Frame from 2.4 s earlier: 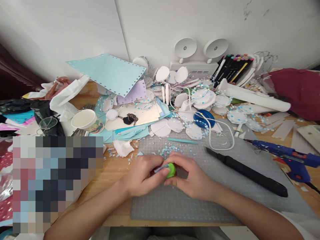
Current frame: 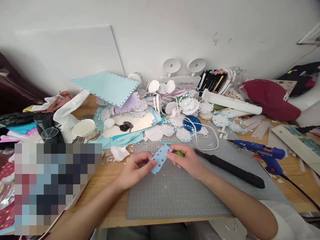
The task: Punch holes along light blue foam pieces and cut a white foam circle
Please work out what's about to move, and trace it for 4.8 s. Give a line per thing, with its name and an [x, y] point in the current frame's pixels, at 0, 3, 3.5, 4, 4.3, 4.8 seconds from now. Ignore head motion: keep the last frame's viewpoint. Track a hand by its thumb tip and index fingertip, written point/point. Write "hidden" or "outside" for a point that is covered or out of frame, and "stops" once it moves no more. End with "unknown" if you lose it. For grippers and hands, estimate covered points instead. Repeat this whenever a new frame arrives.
green hole punch: [178, 154] hidden hidden [180, 139] [176, 171] [213, 152]
white foam circle: [154, 133] [154, 133] [151, 134] [162, 134] [152, 168] [194, 139]
right hand: [165, 153]/[169, 161] [196, 102]/[205, 87] [153, 138]/[153, 130] [172, 125]/[169, 135] [162, 156]/[167, 171] [212, 133]/[207, 142]

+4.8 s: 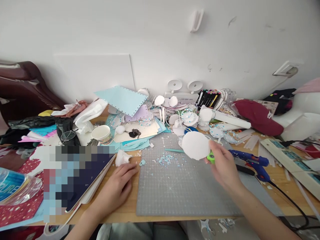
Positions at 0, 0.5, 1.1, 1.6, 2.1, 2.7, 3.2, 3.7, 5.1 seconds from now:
green hole punch: [211, 157] [179, 188] [180, 178] [182, 169] [166, 140] [168, 132] stops
white foam circle: [195, 145] [163, 182] [167, 168] [160, 161] [155, 175] [152, 160] [153, 161] [153, 165] [164, 193]
black utility knife: [242, 169] [242, 169] [242, 169] [242, 169] [242, 169] [228, 166] [211, 169] [175, 146] [221, 161]
left hand: [129, 180]/[140, 172] [134, 160]/[136, 165] [142, 143]/[144, 143] [149, 165]/[146, 144] [161, 178]/[163, 166] [148, 145]/[167, 152] [154, 175]/[163, 155] [153, 178]/[165, 161] [157, 165]/[165, 165]
right hand: [209, 140]/[206, 148] [173, 172]/[169, 178] [179, 163]/[173, 166] [171, 162]/[166, 163] [166, 145]/[163, 138] [230, 169]/[224, 163] [218, 180]/[213, 166] [177, 154]/[177, 151] [223, 158]/[222, 155]

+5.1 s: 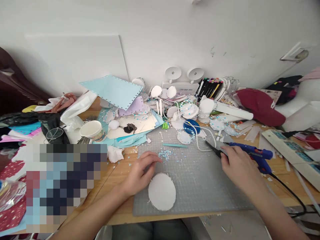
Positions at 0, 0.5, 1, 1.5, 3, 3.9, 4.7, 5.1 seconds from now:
white foam circle: [162, 192] [162, 192] [162, 194] [168, 182] [168, 182] [166, 178] stops
black utility knife: [224, 157] [231, 165] stops
white marker pen: [219, 135] [207, 145] [192, 156] [175, 169] [259, 179] [189, 154] [190, 169] [189, 170]
left hand: [154, 163]/[163, 163] [152, 157]/[140, 172] [165, 215]/[170, 180] [184, 201]/[184, 178] outside/[162, 227] [194, 208]/[187, 202] [192, 212]/[187, 202] [194, 212]/[188, 207]

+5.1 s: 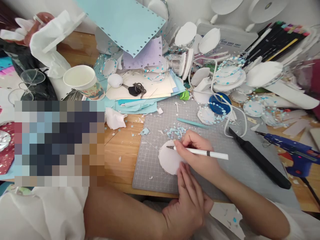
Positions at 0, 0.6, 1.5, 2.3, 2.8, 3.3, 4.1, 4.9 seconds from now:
white marker pen: [199, 152] [195, 155] [196, 161] [201, 162] [205, 156] [205, 155] [212, 147] [215, 143]
right hand: [176, 142]/[188, 151] [172, 148]/[185, 156] [171, 157]/[185, 162] [180, 163]/[193, 165] [186, 160]/[199, 162] [187, 160]/[198, 161] [191, 152]/[204, 154] [191, 143]/[204, 148]

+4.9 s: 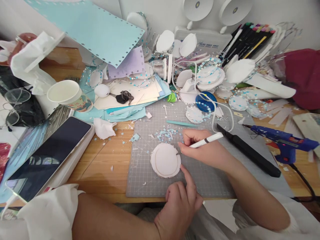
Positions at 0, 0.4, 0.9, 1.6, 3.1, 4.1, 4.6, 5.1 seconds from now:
white foam circle: [166, 160] [166, 161] [165, 160] [166, 161] [182, 163] [182, 163] [178, 163] [174, 170]
black utility knife: [251, 153] [251, 153] [251, 153] [251, 153] [251, 153] [250, 153] [236, 144] [232, 158]
white marker pen: [201, 143] [201, 142] [198, 141] [188, 146] [205, 159] [156, 107] [155, 111] [155, 111]
left hand: [192, 195]/[187, 190] [192, 195]/[187, 189] [191, 194]/[186, 188] [192, 194]/[186, 190] [188, 180]/[172, 194] [154, 115]/[144, 126] [181, 173]/[164, 148] [167, 158]/[163, 153]
right hand: [180, 144]/[192, 149] [179, 141]/[192, 145] [176, 138]/[189, 144] [166, 143]/[178, 148] [200, 150]/[207, 164] [235, 143]/[233, 135] [247, 155]/[238, 135] [246, 144]/[224, 136]

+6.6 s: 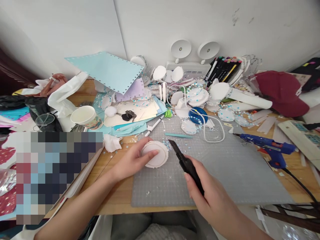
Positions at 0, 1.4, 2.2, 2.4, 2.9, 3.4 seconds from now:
white foam circle: [155, 154] [163, 155] [158, 155] [147, 147] [154, 159] [157, 153]
black utility knife: [190, 171] [182, 164] [177, 168] [183, 171] [188, 164] [215, 158]
small white foam sliver: hidden hidden [177, 156] [177, 156] [176, 165] hidden
left hand: [158, 150]/[158, 150] [164, 158]/[160, 163] [160, 155]/[157, 158] [150, 142]/[149, 144] [154, 156]/[149, 151] [153, 149]/[150, 156]
right hand: [186, 175]/[182, 157] [183, 170]/[179, 167] [179, 174]/[176, 173] [181, 172]/[179, 174] [180, 165]/[177, 159] [195, 156]/[196, 149]

